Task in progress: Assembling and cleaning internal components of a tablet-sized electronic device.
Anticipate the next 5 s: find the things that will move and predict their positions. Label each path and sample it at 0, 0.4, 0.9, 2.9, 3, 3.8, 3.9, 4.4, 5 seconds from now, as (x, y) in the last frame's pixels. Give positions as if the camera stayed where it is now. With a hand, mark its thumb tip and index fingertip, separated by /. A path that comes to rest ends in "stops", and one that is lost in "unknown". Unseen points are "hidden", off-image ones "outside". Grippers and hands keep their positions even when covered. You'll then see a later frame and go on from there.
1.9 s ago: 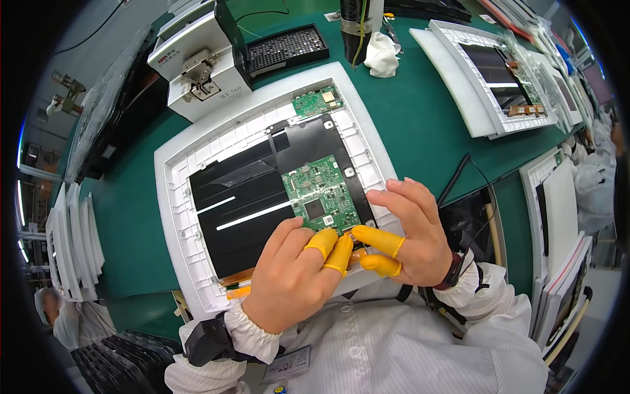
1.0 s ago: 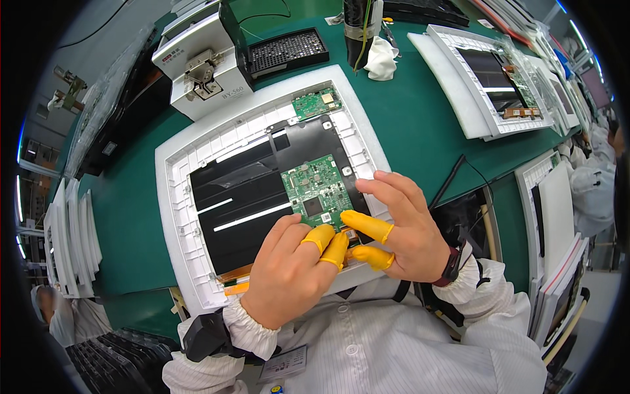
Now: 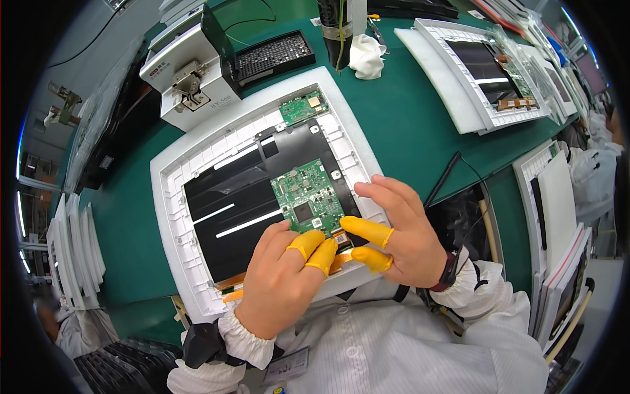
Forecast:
orange flat ribbon cable: (342, 260) (342, 259) (323, 266) (329, 258) stops
left hand: (325, 266)/(327, 250) (321, 266)/(330, 244) (293, 258)/(294, 242) (322, 260)/(319, 248) (322, 260)/(319, 249) (312, 261)/(311, 256) (310, 261)/(309, 258) (319, 262)/(315, 249) (321, 264)/(316, 251)
right hand: (362, 252)/(352, 225) (358, 255)/(351, 217) (362, 253)/(351, 224) (350, 252)/(354, 242) (350, 253)/(354, 243) (350, 243)/(342, 230) (348, 246)/(341, 230) (350, 254)/(340, 236) (346, 258)/(354, 243)

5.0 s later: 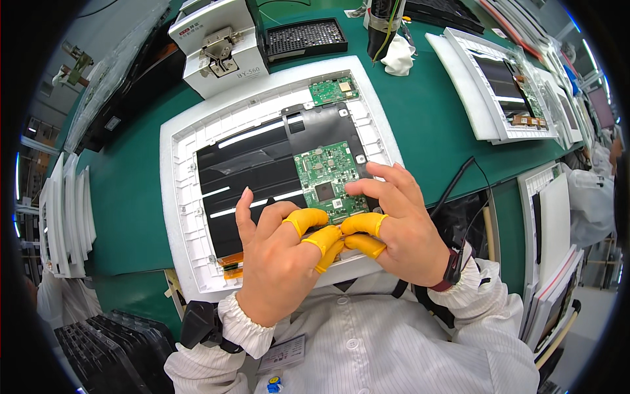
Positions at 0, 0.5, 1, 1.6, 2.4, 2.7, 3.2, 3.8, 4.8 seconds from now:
left hand: (332, 248)/(330, 233) (323, 243)/(325, 233) (330, 244)/(320, 253) (330, 243)/(319, 250) (333, 250)/(326, 242) (336, 252)/(328, 241) (337, 254)/(326, 247) (331, 249)/(321, 259) (327, 249)/(322, 249)

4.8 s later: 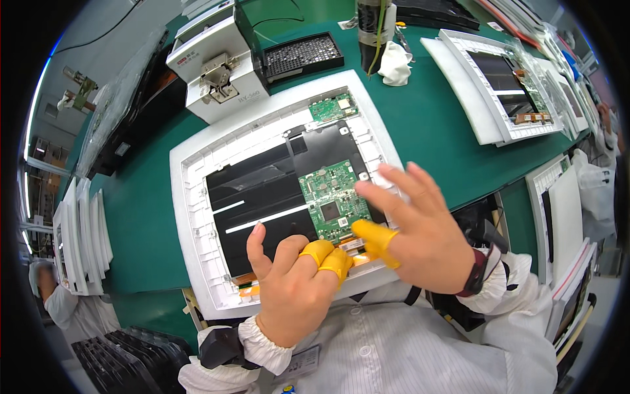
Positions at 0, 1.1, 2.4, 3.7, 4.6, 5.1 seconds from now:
orange flat ribbon cable: (358, 259) (334, 266) (334, 257) hidden hidden (336, 256)
left hand: (336, 265)/(331, 265) (306, 256)/(308, 242) (323, 267)/(318, 255) (322, 267)/(320, 259) (321, 268)/(321, 253) (321, 267)/(325, 254)
right hand: (384, 250)/(375, 239) (385, 239)/(384, 204) (365, 264)/(355, 255) (337, 254)/(337, 246) (342, 258)/(345, 249) (357, 260)/(361, 250)

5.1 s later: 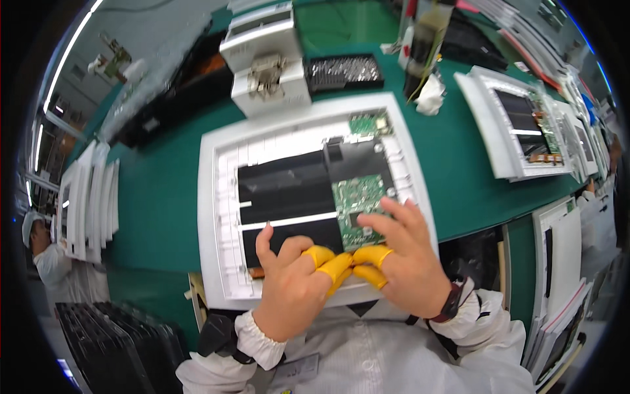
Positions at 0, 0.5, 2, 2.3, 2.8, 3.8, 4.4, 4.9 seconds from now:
left hand: (336, 273)/(341, 261) (332, 275)/(335, 266) (326, 281)/(323, 277) (327, 283)/(320, 282) (321, 284)/(329, 268) (327, 279)/(332, 270) (330, 279)/(330, 275) (332, 277)/(328, 275)

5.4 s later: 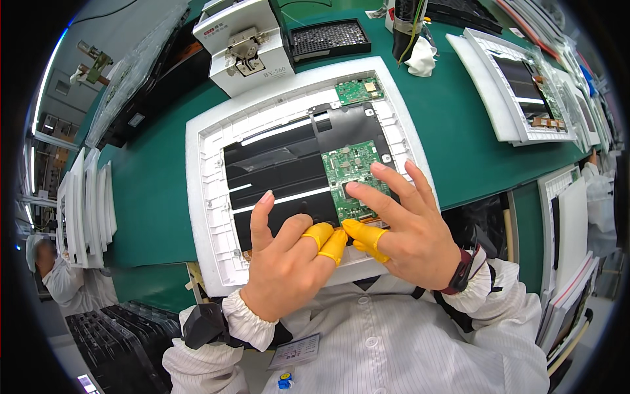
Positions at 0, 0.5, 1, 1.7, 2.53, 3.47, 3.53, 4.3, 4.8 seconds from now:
left hand: (329, 249)/(327, 247) (326, 245)/(325, 242) (318, 251)/(327, 238) (192, 217)/(182, 191) (272, 124)/(266, 104) (325, 104)/(321, 96) (319, 102)/(317, 94) (302, 165)/(307, 151) (302, 136)/(292, 112)
right hand: (376, 243)/(366, 234) (375, 242)/(363, 230) (377, 242)/(371, 231) (459, 173)/(464, 131) (422, 165)/(423, 141) (414, 178)/(416, 155) (414, 178)/(416, 155) (420, 172)/(422, 151) (420, 172)/(421, 151)

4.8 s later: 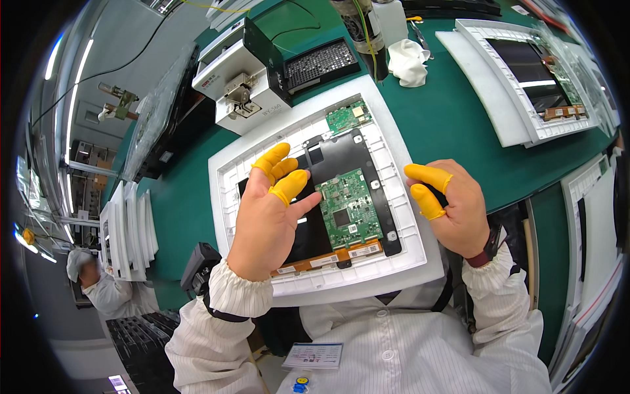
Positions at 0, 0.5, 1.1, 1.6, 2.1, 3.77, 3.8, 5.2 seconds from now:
left hand: (292, 173)/(287, 149) (262, 166)/(271, 144) (227, 167)/(234, 156) (141, 161)/(139, 161) (128, 139)/(127, 138) (215, 89)/(211, 87) (213, 88)/(210, 86) (191, 81)/(189, 77)
right hand: (414, 193)/(413, 171) (415, 192)/(414, 172) (427, 189)/(426, 173) (441, 183)/(437, 176) (451, 184)/(444, 171) (440, 190)/(437, 179) (439, 191)/(436, 180) (434, 191)/(432, 179)

